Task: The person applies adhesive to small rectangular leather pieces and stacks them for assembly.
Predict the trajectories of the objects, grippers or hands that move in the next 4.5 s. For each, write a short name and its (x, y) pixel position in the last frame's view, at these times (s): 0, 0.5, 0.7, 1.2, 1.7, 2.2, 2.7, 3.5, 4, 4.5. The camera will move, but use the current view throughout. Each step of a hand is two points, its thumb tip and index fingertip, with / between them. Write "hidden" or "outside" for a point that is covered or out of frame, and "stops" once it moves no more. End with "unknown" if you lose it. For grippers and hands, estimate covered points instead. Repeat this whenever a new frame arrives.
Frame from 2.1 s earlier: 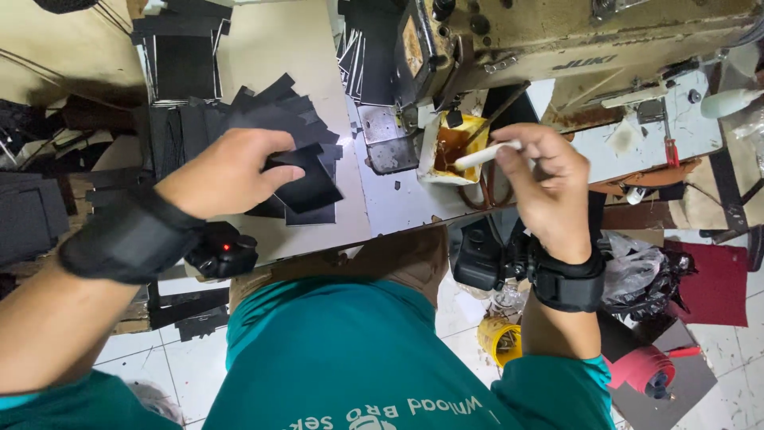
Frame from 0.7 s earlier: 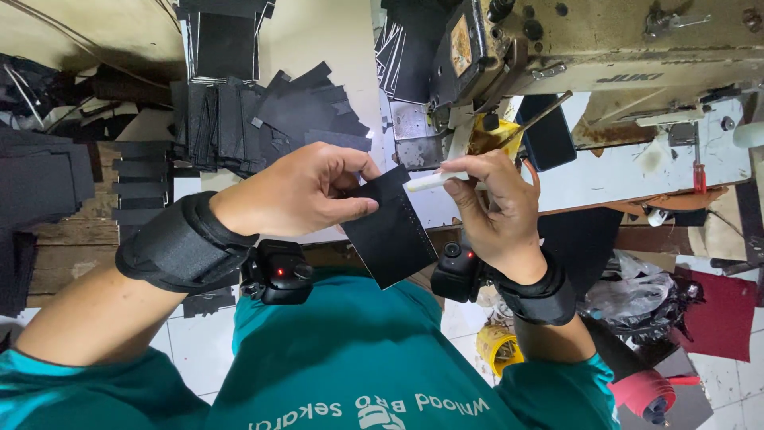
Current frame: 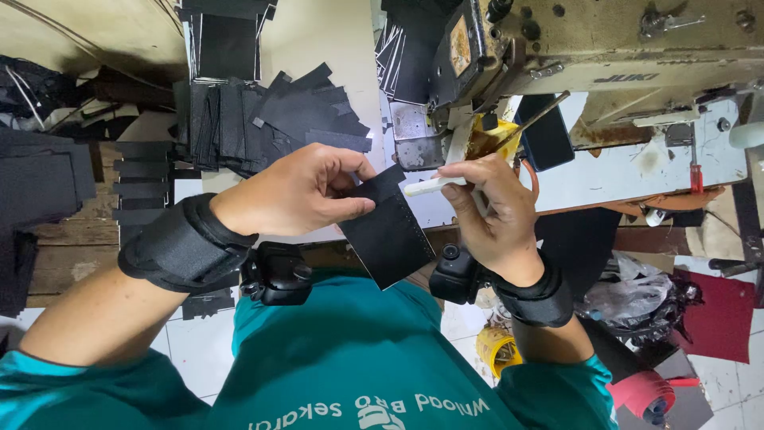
white glue applicator stick: (434, 185) (430, 190) (454, 188) (558, 170) (413, 194) (403, 195) (401, 195) (449, 183) (416, 192) (431, 210)
black tabbed leather piece: (386, 228) (384, 228) (382, 217) (366, 137) (379, 128) (377, 128) (376, 129) (202, 140) (94, 286) (137, 288)
left hand: (372, 210)/(374, 199) (370, 210)/(374, 199) (360, 199)/(361, 189) (339, 160)/(332, 143) (350, 159)/(346, 134) (348, 159)/(342, 136) (347, 159)/(340, 138) (155, 158)/(152, 146) (50, 275)/(55, 263) (118, 267)/(133, 251)
right hand: (443, 185)/(445, 171) (438, 191)/(439, 175) (468, 191)/(468, 176) (568, 181)/(579, 181) (423, 205)/(432, 201) (411, 207)/(420, 203) (407, 209)/(417, 205) (457, 197)/(460, 191) (426, 204)/(437, 196) (439, 222)/(446, 214)

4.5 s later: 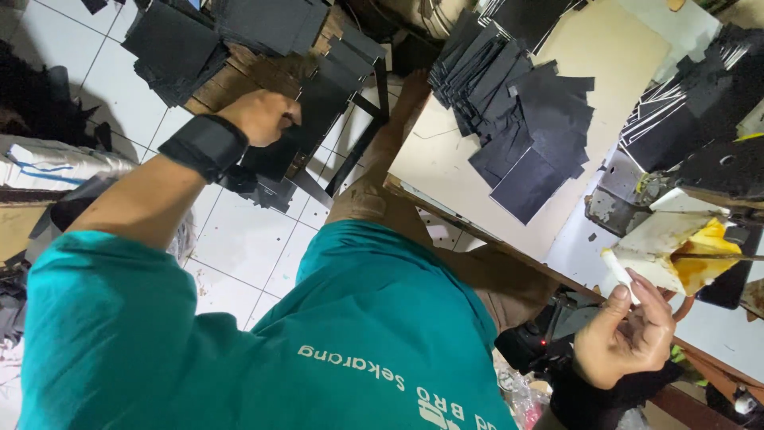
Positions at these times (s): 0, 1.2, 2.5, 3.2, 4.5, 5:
white glue applicator stick: (621, 275) (624, 279) (663, 263) (630, 238) (618, 240) (620, 243)
black tabbed leather piece: (273, 153) (304, 147) (304, 147) hidden hidden hidden
black tabbed leather piece: (529, 184) (529, 184) (547, 176) (484, 184) (477, 198) (474, 197)
left hand: (278, 127)/(295, 122) (359, 78)/(341, 72) (548, 162)/(561, 139) (497, 158)/(501, 140) (462, 197)/(483, 144) (461, 197)/(478, 144)
right hand: (622, 290)/(635, 288) (629, 292)/(643, 287) (675, 276)/(681, 265) (631, 249)/(649, 237) (621, 252)/(634, 242) (624, 254)/(639, 247)

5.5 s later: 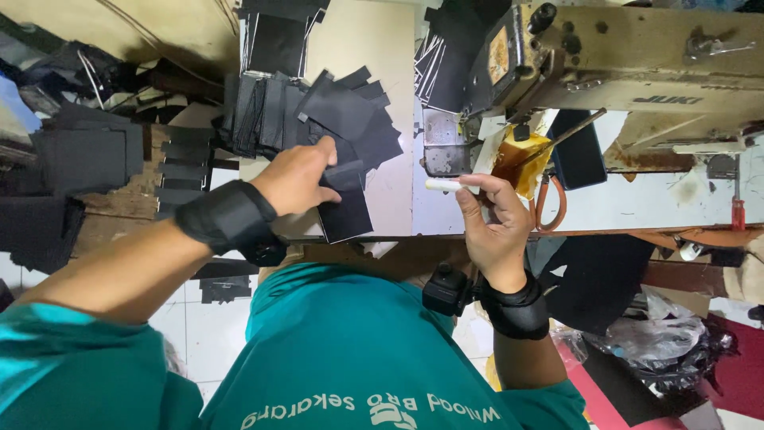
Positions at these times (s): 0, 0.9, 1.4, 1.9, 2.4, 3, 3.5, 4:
white glue applicator stick: (451, 185) (442, 192) (440, 190) (439, 190) (438, 190) (432, 189) (430, 189) (459, 183)
black tabbed leather piece: (345, 205) (388, 217) (384, 221) (380, 220) (379, 220) (381, 223) (383, 229) (383, 209)
left hand: (338, 199)/(328, 162) (379, 199)/(376, 190) (376, 202)/(377, 192) (374, 201)/(373, 192) (371, 201)/(373, 192) (373, 204)/(375, 193) (373, 208)/(380, 195) (366, 190)/(359, 188)
right hand: (459, 193)/(466, 179) (450, 196)/(456, 182) (448, 195)/(452, 181) (445, 194)/(449, 180) (444, 193)/(448, 179) (440, 191)/(444, 177) (435, 193)/(439, 179) (463, 195)/(467, 183)

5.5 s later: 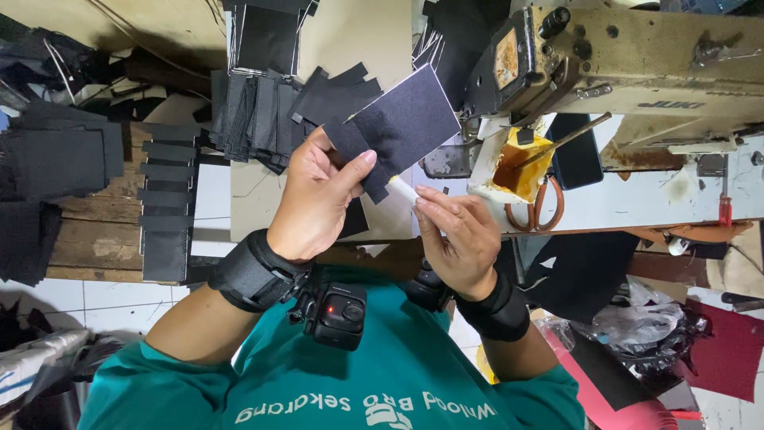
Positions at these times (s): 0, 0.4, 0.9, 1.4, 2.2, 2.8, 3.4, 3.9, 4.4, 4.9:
white glue applicator stick: (407, 192) (403, 193) (423, 179) (474, 188) (452, 194) (485, 199) (524, 161) (515, 164) (502, 198) (436, 194)
black tabbed leather piece: (394, 131) (390, 130) (380, 128) (68, 169) (129, 224) (97, 229) stops
black tabbed leather piece: (353, 219) (353, 219) (353, 219) (353, 219) (353, 219) (353, 219) (330, 208) (330, 206) (380, 211) (385, 233)
left hand: (370, 157)/(365, 137) (370, 155)/(365, 133) (361, 153)/(358, 123) (40, 164)/(13, 189) (123, 189)/(125, 179) (248, 202)/(233, 190) (328, 211)/(322, 154) (323, 192)/(313, 155) (371, 185)/(365, 171) (378, 206)/(378, 197)
right hand: (416, 206)/(423, 199) (410, 209)/(415, 204) (428, 197)/(434, 192) (478, 199)/(487, 191) (461, 211)/(467, 199) (496, 206)/(502, 195) (529, 165)/(532, 155) (513, 162)/(515, 157) (514, 198)/(510, 181) (444, 196)/(445, 177)

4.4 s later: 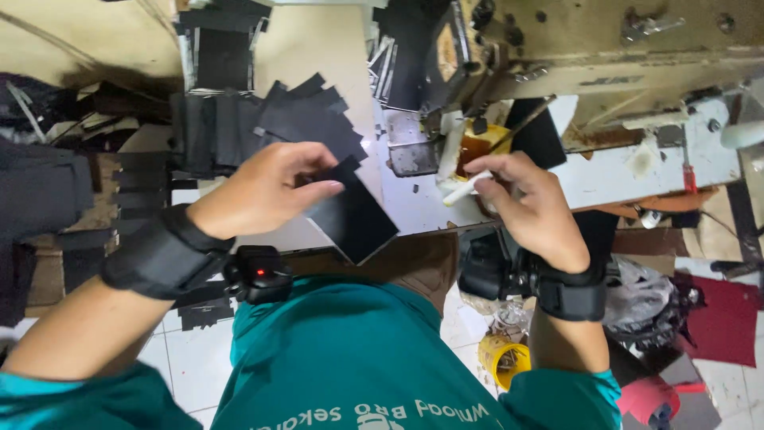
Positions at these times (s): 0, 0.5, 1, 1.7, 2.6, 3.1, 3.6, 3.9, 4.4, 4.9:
white glue applicator stick: (467, 188) (380, 192) (373, 190) (443, 157) (381, 177) (370, 188) (372, 177) (370, 167) (327, 220) (312, 227)
black tabbed leather piece: (351, 214) (355, 234) (354, 239) (341, 133) (351, 130) (348, 131) (343, 132) (280, 139) outside (92, 292)
left hand: (338, 190)/(332, 178) (347, 209)/(347, 200) (347, 213)/(348, 204) (316, 163)/(312, 154) (325, 169)/(318, 151) (324, 170)/(317, 151) (324, 173)/(318, 151) (260, 167)/(251, 154) outside (93, 270)/(105, 249)
right hand: (477, 186)/(472, 170) (408, 191)/(405, 173) (395, 193)/(390, 174) (483, 172)/(489, 160) (410, 192)/(414, 186) (395, 205)/(399, 198) (400, 194)/(401, 187) (433, 181)/(433, 175) (446, 188)/(445, 177) (438, 200)/(434, 185)

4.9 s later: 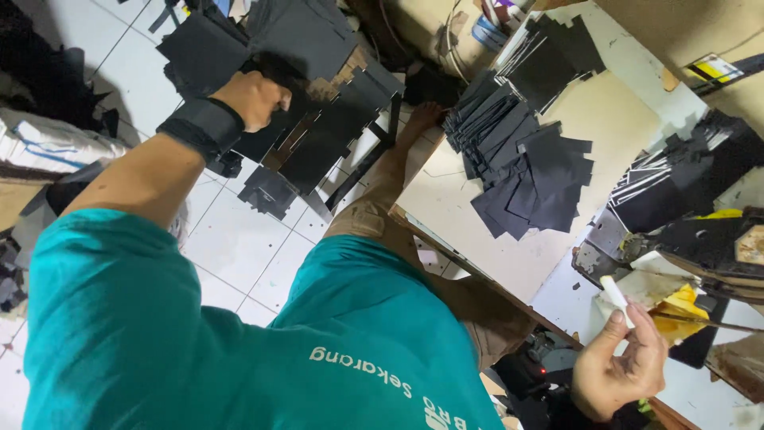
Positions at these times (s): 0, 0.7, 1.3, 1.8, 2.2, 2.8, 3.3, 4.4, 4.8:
white glue applicator stick: (617, 300) (720, 374) (738, 377) (691, 352) stops
left hand: (264, 114)/(283, 105) (369, 164)/(379, 136) (415, 174)/(431, 150) (471, 77)/(473, 62) (582, 72)/(574, 59) (608, 90)/(609, 77) (599, 74)/(603, 66) (534, 129)/(530, 116) (444, 180)/(445, 155)
right hand: (621, 323)/(633, 312) (672, 368)/(690, 375) (694, 372)/(699, 378) (687, 360)/(695, 363) (505, 288)/(523, 267) (470, 242)/(483, 225) (512, 252)/(523, 245) (506, 243)/(535, 209) (492, 228)/(519, 192)

